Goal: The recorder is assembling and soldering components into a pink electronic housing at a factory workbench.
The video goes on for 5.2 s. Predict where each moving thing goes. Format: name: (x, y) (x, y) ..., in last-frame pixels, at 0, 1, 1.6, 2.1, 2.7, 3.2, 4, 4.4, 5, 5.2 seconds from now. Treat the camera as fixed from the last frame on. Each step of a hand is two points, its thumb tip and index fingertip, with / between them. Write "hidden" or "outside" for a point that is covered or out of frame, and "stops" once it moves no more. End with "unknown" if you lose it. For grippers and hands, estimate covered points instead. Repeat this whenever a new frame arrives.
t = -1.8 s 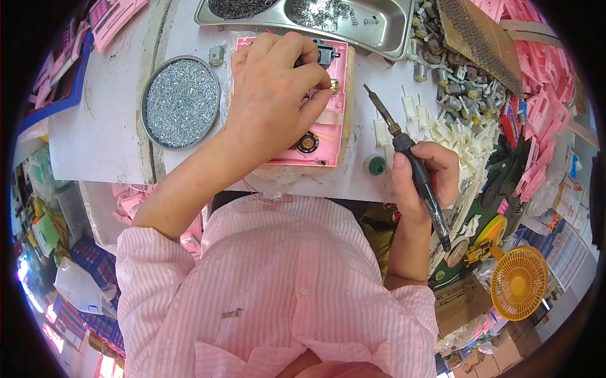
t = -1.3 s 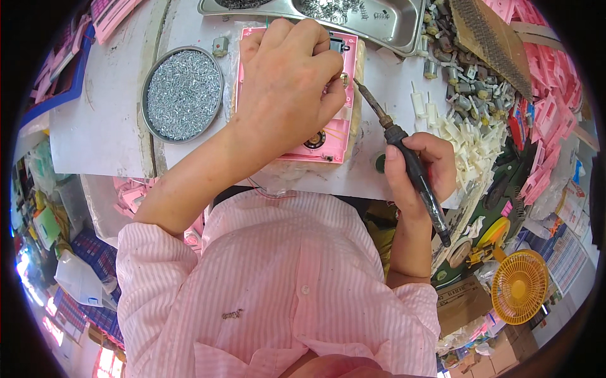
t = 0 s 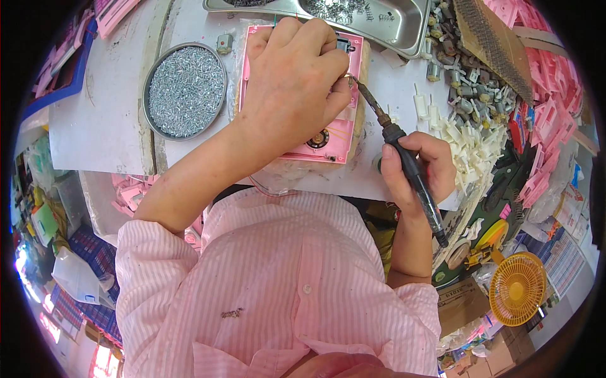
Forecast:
black soldering iron: (402, 152) (413, 155) (416, 155) (426, 150) (402, 102) (389, 67) (370, 50) (370, 54) (399, 94) (412, 125)
left hand: (338, 81)/(332, 76) (337, 80)/(333, 77) (337, 82)/(334, 76) (268, 77)/(259, 63) (299, 76)/(293, 73) (312, 73)/(306, 66) (309, 74)/(313, 71) (310, 77)/(312, 75) (303, 68)/(295, 61) (300, 63)/(289, 61)
right hand: (379, 148)/(403, 140) (392, 149)/(414, 146) (396, 149)/(418, 145) (401, 145)/(432, 140) (370, 105)/(404, 85) (351, 76)/(383, 40) (327, 60)/(364, 23) (328, 68)/(362, 30) (359, 102)/(400, 73) (402, 121)/(423, 102)

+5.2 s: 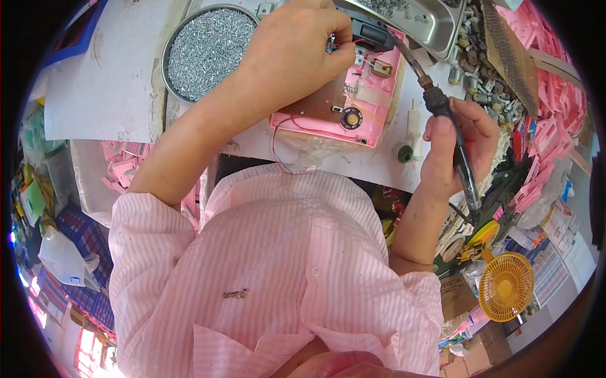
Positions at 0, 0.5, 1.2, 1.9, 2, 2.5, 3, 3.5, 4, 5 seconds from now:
black soldering iron: (445, 121) (416, 113) (413, 106) (411, 100) (412, 100) (412, 100) (447, 137) (451, 137) (465, 163) (444, 187)
left hand: (348, 44)/(337, 40) (345, 44)/(335, 39) (344, 44)/(333, 39) (347, 43)/(334, 37) (346, 44)/(334, 38) (347, 44)/(334, 39) (345, 43)/(335, 40) (343, 43)/(333, 37) (361, 118)/(365, 104) (354, 106)/(357, 99)
right hand: (438, 116)/(456, 103) (407, 116)/(426, 99) (408, 110)/(422, 97) (406, 104)/(421, 92) (407, 104)/(420, 91) (406, 107)/(421, 92) (437, 136)/(455, 125) (438, 137)/(455, 125) (451, 156)/(469, 147) (417, 175)/(425, 165)

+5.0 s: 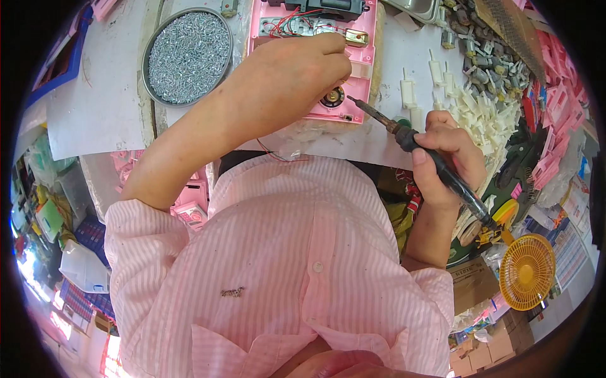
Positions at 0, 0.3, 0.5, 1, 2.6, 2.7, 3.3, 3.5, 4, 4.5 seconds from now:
black soldering iron: (423, 153) (403, 136) (388, 129) (409, 144) (534, 228) (535, 238) (533, 227) (536, 218) stops
left hand: (334, 82)/(336, 74) (333, 81)/(335, 73) (333, 81)/(334, 73) (333, 81)/(334, 74) (308, 95)/(317, 88) (306, 93)/(313, 88) (320, 90)/(343, 79) (294, 54)/(318, 28) (339, 55)/(360, 46) (309, 38)/(312, 26)
right hand: (413, 150)/(422, 138) (410, 147)/(419, 134) (408, 144)/(417, 131) (421, 149)/(430, 136) (529, 225)/(529, 226) (533, 236)/(532, 239) (529, 210)/(523, 204) (490, 187)/(476, 164) (334, 113)/(352, 87) (359, 38)/(378, 42)

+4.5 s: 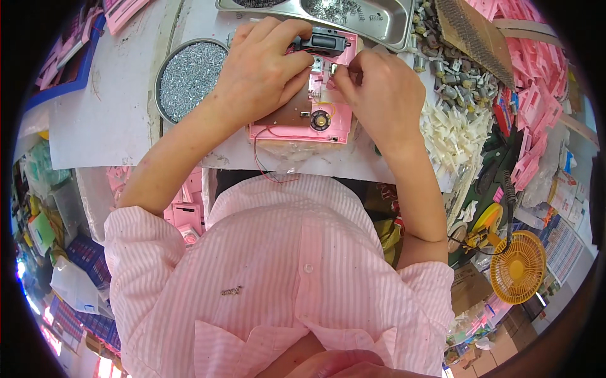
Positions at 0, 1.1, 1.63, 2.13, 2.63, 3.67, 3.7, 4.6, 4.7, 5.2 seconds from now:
pink plastic back cover: hidden hidden (569, 127) (227, 21) (325, 79) (305, 81) stops
grey electric screwdriver: hidden hidden hidden hidden hidden hidden hidden (473, 187) (464, 182) (486, 202)
left hand: (302, 71)/(305, 61) (282, 134)/(324, 79) (295, 111)/(342, 66) (231, 50)/(238, 22) (293, 98)/(284, 41) (211, 81)/(204, 70) (211, 83)/(205, 74) (296, 141)/(298, 128) (299, 143)/(299, 131) (302, 132)/(285, 136)
right hand: (343, 70)/(359, 73) (538, 102)/(549, 107) (589, 154)/(587, 140) (347, 119)/(346, 103) (364, 115)/(384, 79) outside unknown

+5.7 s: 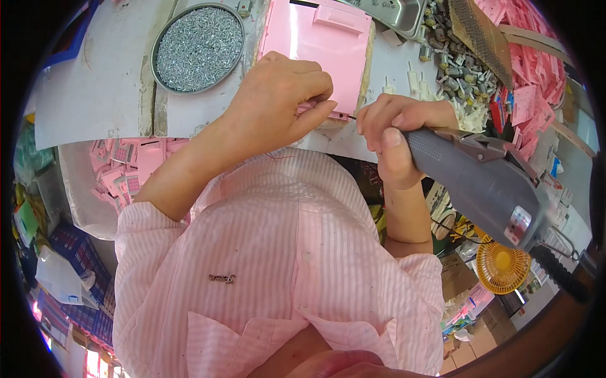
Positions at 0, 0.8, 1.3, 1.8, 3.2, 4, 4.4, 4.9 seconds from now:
grey electric screwdriver: (459, 172) (500, 167) (475, 71) (503, 128) (509, 19) outside outside outside
left hand: (329, 105)/(318, 101) (335, 104)/(337, 100) (201, 36)/(193, 42) (317, 91)/(315, 84) (279, 42)/(272, 40) (210, 50)/(204, 52) (212, 47)/(202, 45) (248, 67)/(258, 56)
right hand: (378, 133)/(404, 116) (472, 158)/(489, 109) (401, 42)/(417, 27) (491, 147)/(509, 66) unknown

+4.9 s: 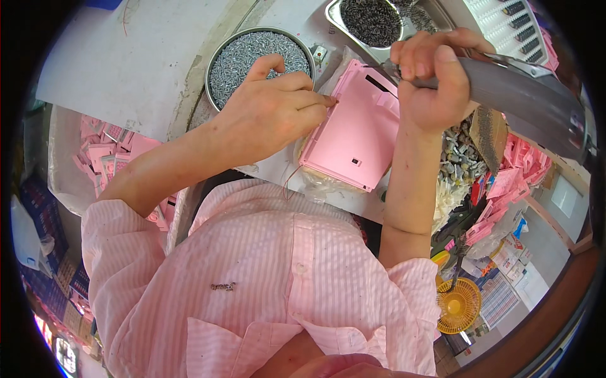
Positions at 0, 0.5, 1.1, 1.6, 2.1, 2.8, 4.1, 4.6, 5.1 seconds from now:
pink plastic back cover: (355, 127) (355, 127) (355, 127) (355, 127) (355, 127) (355, 127) outside hidden hidden
grey electric screwdriver: (488, 85) (481, 74) (473, 142) (472, 129) (463, 212) (393, 254) (564, 118) stops
left hand: (307, 121)/(319, 115) (323, 119)/(327, 108) (303, 92)/(302, 80) (289, 90)/(279, 83) (314, 143)/(322, 134) (342, 107)/(351, 82) outside (339, 94)/(366, 94) (329, 175)/(347, 159)
right hand: (447, 56)/(453, 31) (416, 43)/(431, 39) (415, 110)/(431, 81) (396, 97)/(421, 74) (419, 203)/(436, 170) (307, 197)/(331, 190) (437, 131)/(378, 106) (393, 159)/(396, 149) (388, 150)/(398, 147)

